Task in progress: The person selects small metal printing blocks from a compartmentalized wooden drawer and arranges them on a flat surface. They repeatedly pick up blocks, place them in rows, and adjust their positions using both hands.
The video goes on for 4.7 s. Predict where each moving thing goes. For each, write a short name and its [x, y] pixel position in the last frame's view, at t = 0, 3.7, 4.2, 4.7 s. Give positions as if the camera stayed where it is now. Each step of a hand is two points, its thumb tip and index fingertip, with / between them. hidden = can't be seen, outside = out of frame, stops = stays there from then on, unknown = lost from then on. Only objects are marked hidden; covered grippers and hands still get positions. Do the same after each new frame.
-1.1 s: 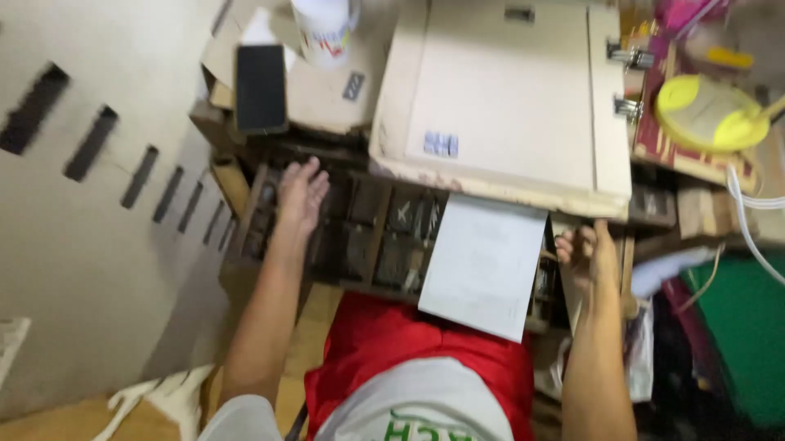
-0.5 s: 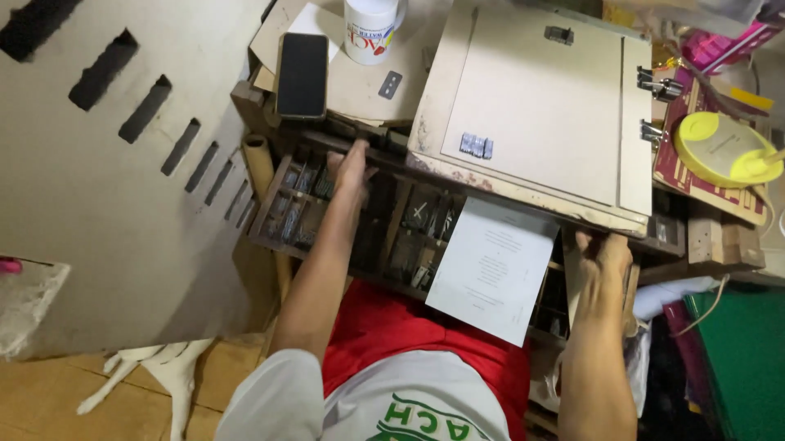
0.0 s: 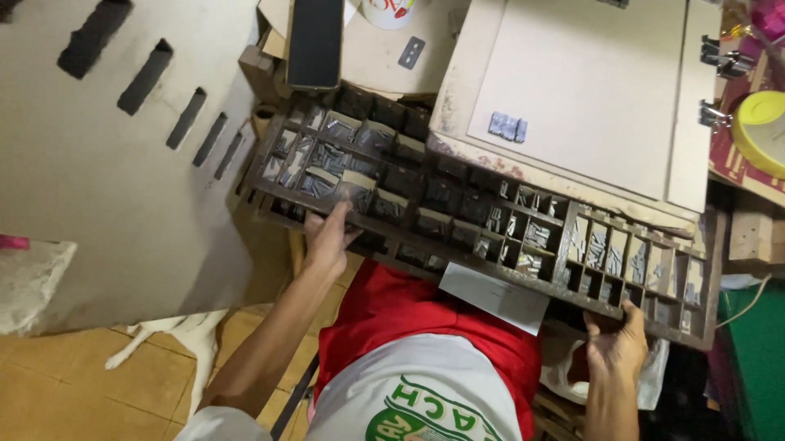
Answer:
wooden compartment drawer of metal type: [481, 214] outside stops
black smartphone: [315, 39] outside outside hidden
left hand: [347, 196]/[342, 197] [335, 22]/outside [331, 27]/outside [477, 249]/[477, 266]
right hand: [624, 298]/[628, 302] [477, 438]/[473, 426] [473, 388]/[470, 379] outside

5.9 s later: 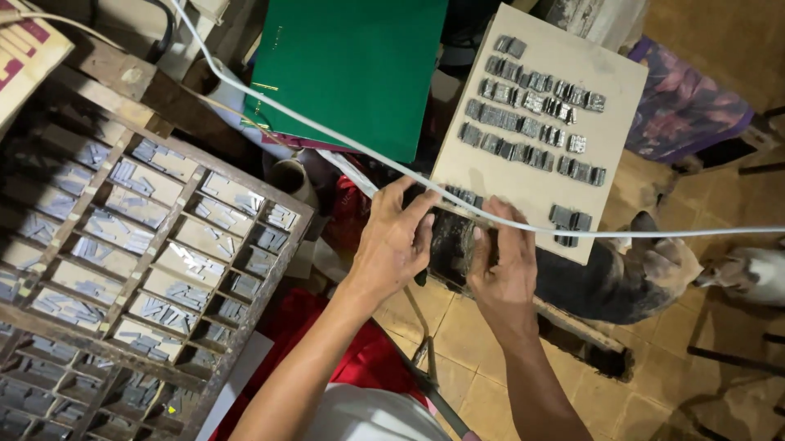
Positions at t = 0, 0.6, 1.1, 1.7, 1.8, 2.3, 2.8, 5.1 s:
short row of metal type blocks: [464, 197] [464, 197] [464, 197] [456, 195] [457, 201] [464, 202] [420, 240] outside
left hand: [426, 220]/[438, 193] [429, 224]/[446, 193] [432, 227]/[447, 196] [443, 207]/[468, 160] [445, 207]/[464, 177] [451, 212]/[477, 166] [392, 269]/[408, 250] outside
right hand: [484, 230]/[495, 196] [486, 232]/[499, 198] [487, 233]/[497, 194] [470, 222]/[482, 159] [469, 220]/[476, 164] [467, 218]/[473, 185] [416, 262]/[413, 225] [171, 372]/[57, 378]

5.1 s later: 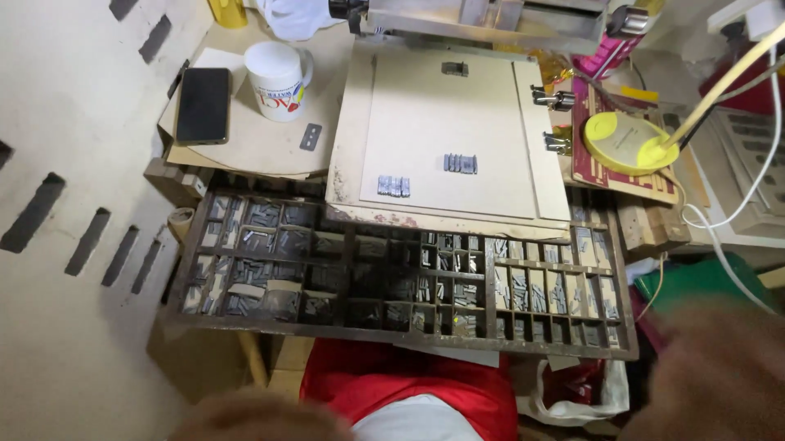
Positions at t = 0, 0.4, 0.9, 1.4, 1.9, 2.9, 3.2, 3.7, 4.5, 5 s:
flat gray metal spacer: hidden hidden hidden hidden hidden hidden [484, 164] [516, 170] stops
left hand: outside/[364, 418] [370, 300]/[371, 292] [371, 290]/[371, 285] [369, 287]/[368, 291] [376, 287]/[378, 291] [377, 300]/[377, 298] stops
right hand: [645, 341]/[626, 288] [513, 192]/[518, 147] [486, 173]/[489, 120] [492, 167]/[494, 127] [520, 290]/[527, 279] [553, 222]/[561, 203] [485, 172]/[484, 140] [513, 165]/[513, 141] [518, 158]/[516, 132] [510, 162]/[504, 146]

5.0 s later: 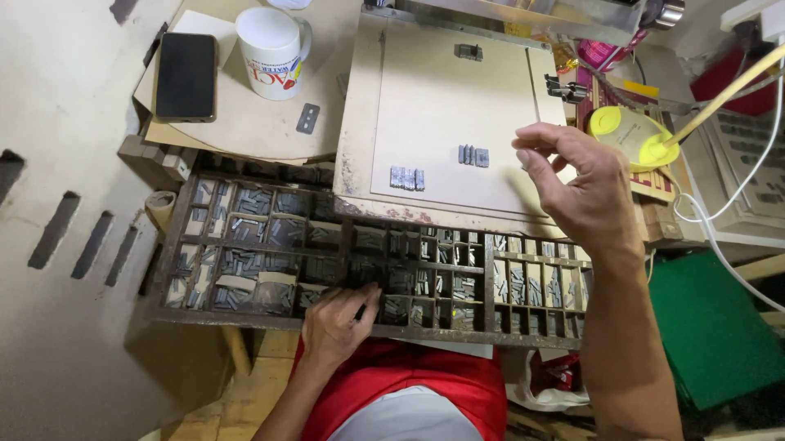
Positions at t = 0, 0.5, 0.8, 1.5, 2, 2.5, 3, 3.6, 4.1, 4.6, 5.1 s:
thick gray metal spacer: [482, 158] [482, 158] [482, 158] [482, 158] [482, 158] [482, 158] [482, 153] [502, 135] hidden hidden hidden
left hand: [373, 292]/[371, 294] [374, 292]/[371, 294] [374, 291]/[372, 293] [375, 293]/[374, 292] [376, 292]/[375, 289] [377, 293]/[378, 290] [378, 292]/[375, 297] [377, 292]/[375, 298] [377, 293]/[376, 296] [376, 293]/[376, 296] [410, 301]/[413, 293]
right hand: [523, 156]/[518, 139] [504, 145]/[502, 126] [512, 150]/[517, 132] [558, 164]/[563, 153] unknown

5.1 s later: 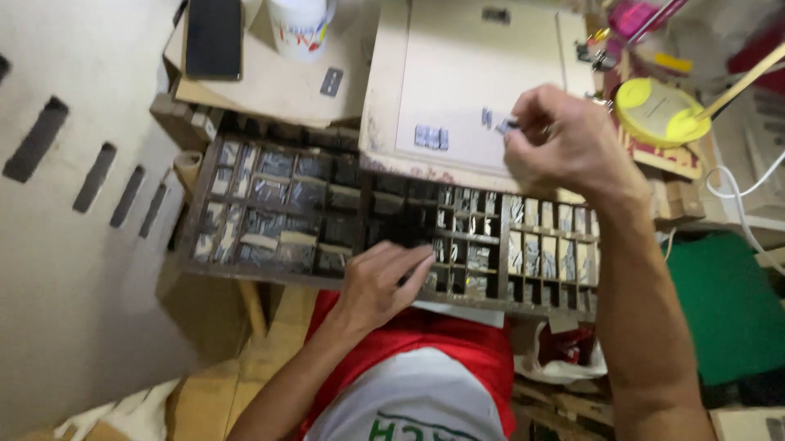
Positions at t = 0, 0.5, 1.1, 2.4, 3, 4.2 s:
short row of metal type blocks: [508, 126] [461, 296] [480, 313] [442, 279] [437, 265] [450, 278]
left hand: [430, 263]/[434, 255] [450, 304]/[458, 291] [479, 315]/[487, 304] [444, 288]/[445, 278] [436, 272]/[438, 266] [446, 280]/[453, 270]
right hand: [510, 145]/[515, 126] [460, 311]/[467, 270] [481, 324]/[486, 312] [593, 260]/[595, 258] [606, 267]/[611, 263] [464, 290]/[464, 277]

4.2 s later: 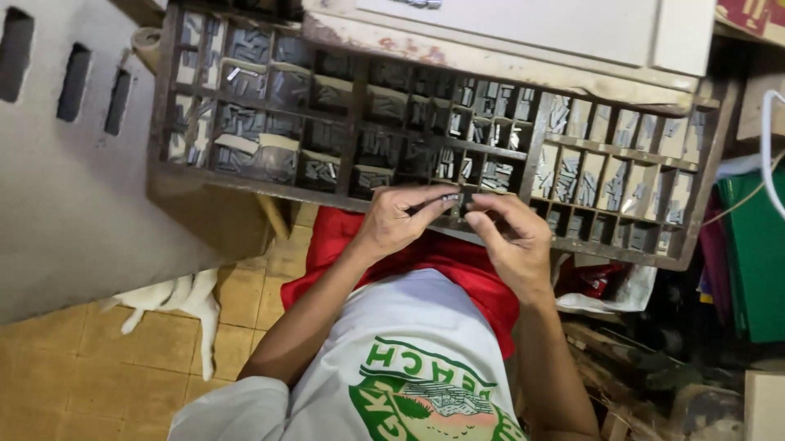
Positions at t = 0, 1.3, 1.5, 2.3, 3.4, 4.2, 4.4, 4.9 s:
short row of metal type blocks: [451, 197] [443, 250] [428, 250] [421, 237] [433, 205] [423, 199] [427, 200] [339, 143]
left hand: [449, 199]/[458, 188] [435, 265]/[448, 238] [418, 270]/[426, 236] [421, 240]/[431, 225] [434, 211]/[443, 197] [421, 203]/[433, 186] [421, 206]/[433, 186] [349, 151]/[350, 137]
right hand: [470, 212]/[472, 197] [312, 151]/[311, 144] [213, 146]/[212, 146] [485, 173]/[500, 145] [479, 188]/[487, 172] [447, 196]/[442, 186] [424, 210]/[424, 189] [454, 151]/[457, 141]

